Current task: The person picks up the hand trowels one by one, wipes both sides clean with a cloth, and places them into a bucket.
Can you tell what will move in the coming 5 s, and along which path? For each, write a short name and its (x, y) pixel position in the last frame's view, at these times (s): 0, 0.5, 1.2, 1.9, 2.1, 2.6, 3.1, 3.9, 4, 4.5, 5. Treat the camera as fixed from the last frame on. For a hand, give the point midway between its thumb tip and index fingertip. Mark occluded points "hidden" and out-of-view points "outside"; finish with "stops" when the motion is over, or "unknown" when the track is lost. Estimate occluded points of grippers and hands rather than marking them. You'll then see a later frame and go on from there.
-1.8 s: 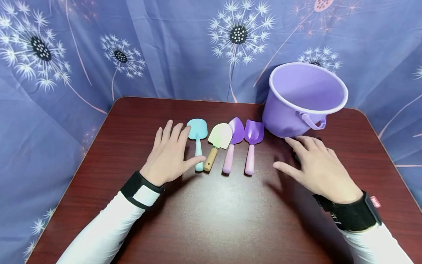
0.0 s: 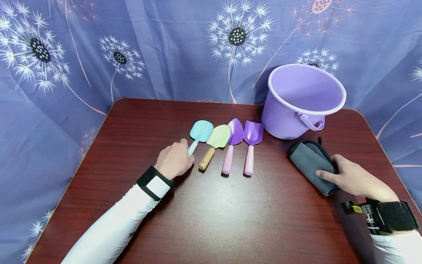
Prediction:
light blue hand trowel: (197, 140) (194, 136) (195, 125) (214, 129) (214, 134) (215, 137) (218, 132) (218, 126) (218, 126) (218, 128) (216, 129)
dark grey and pink cloth: (315, 167) (307, 162) (285, 140) (248, 123) (242, 125) (236, 130) (242, 125) (251, 115) (250, 116) (242, 122) (238, 126)
left hand: (190, 155) (184, 149) (181, 140) (196, 138) (200, 139) (203, 140) (201, 139) stops
right hand: (325, 170) (317, 163) (298, 147) (269, 130) (264, 129) (258, 131) (263, 125) (272, 123) (270, 124) (261, 132) (257, 135)

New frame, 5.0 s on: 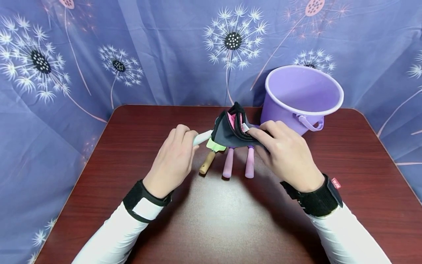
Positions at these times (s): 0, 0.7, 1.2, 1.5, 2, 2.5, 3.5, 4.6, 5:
light blue hand trowel: (214, 133) (216, 138) (217, 136) (219, 133) (219, 130) (218, 129) (218, 134) (210, 144) (215, 144)
dark grey and pink cloth: (235, 129) (233, 147) (242, 142) (247, 137) (248, 132) (242, 132) (231, 151) (234, 150) (238, 144)
left hand: (199, 141) (202, 142) (201, 142) (199, 141) (198, 139) (198, 138) (203, 140) (206, 146) (206, 145)
right hand: (254, 137) (251, 142) (262, 134) (269, 129) (270, 128) (264, 132) (252, 142) (252, 141) (259, 133)

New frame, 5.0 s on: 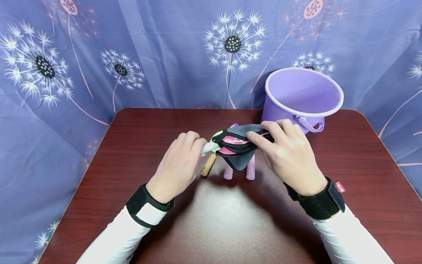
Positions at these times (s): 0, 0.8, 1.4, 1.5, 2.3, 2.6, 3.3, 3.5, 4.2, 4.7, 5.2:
light blue hand trowel: (216, 145) (222, 138) (221, 133) (221, 132) (218, 130) (218, 131) (219, 132) (219, 133) (221, 139) (211, 147) (222, 142)
dark grey and pink cloth: (238, 145) (248, 133) (252, 126) (252, 125) (240, 133) (236, 137) (234, 146) (234, 148) (235, 155) (239, 150) (246, 143)
left hand: (206, 147) (203, 144) (201, 142) (200, 141) (199, 139) (200, 140) (202, 141) (203, 142) (207, 146) stops
right hand: (259, 134) (272, 125) (278, 123) (278, 123) (262, 138) (257, 142) (254, 146) (254, 147) (255, 146) (255, 142) (265, 133)

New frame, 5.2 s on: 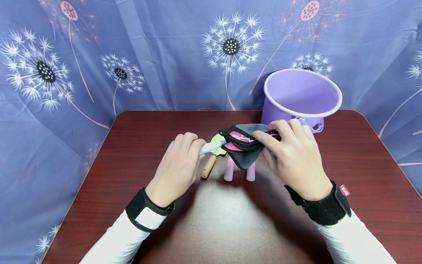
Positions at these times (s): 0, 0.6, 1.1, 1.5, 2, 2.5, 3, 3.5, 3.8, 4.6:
light blue hand trowel: (222, 143) (222, 138) (222, 135) (220, 132) (220, 132) (218, 132) (215, 127) (217, 132) (218, 140) (220, 143)
dark grey and pink cloth: (245, 144) (253, 136) (255, 131) (253, 130) (243, 135) (236, 143) (231, 155) (230, 155) (233, 150) (249, 132)
left hand: (205, 147) (202, 146) (201, 144) (199, 142) (200, 142) (200, 142) (198, 142) (204, 147) (208, 155) (209, 155)
right hand: (263, 134) (273, 129) (278, 127) (276, 130) (265, 137) (257, 144) (251, 148) (250, 147) (253, 142) (273, 128)

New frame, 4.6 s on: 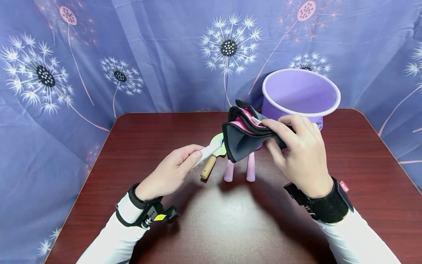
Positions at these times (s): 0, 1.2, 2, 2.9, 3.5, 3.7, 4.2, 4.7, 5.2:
light blue hand trowel: (219, 144) (221, 139) (220, 137) (216, 134) (216, 133) (216, 133) (218, 134) stops
dark grey and pink cloth: (247, 133) (260, 120) (243, 132) (234, 143) (235, 147) (239, 145) (250, 138) (256, 134) (259, 133)
left hand: (208, 156) (207, 155) (206, 156) (203, 156) (202, 153) (203, 152) (203, 154) (204, 155) (200, 160)
right hand: (271, 127) (281, 122) (266, 132) (256, 138) (253, 139) (258, 136) (269, 129) (276, 124) (279, 123)

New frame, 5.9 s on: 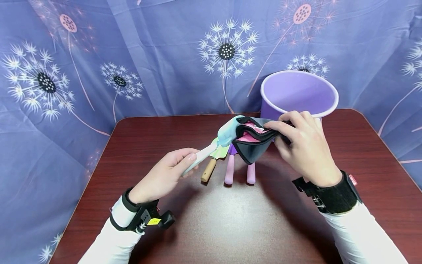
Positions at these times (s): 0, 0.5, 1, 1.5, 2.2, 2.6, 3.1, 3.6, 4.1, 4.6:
dark grey and pink cloth: (254, 138) (251, 141) (246, 144) (239, 150) (235, 151) (243, 141) (251, 134) (256, 127) (258, 123) (254, 124)
right hand: (275, 130) (272, 132) (266, 135) (259, 140) (257, 141) (264, 133) (270, 129) (275, 125) (277, 124) (275, 126)

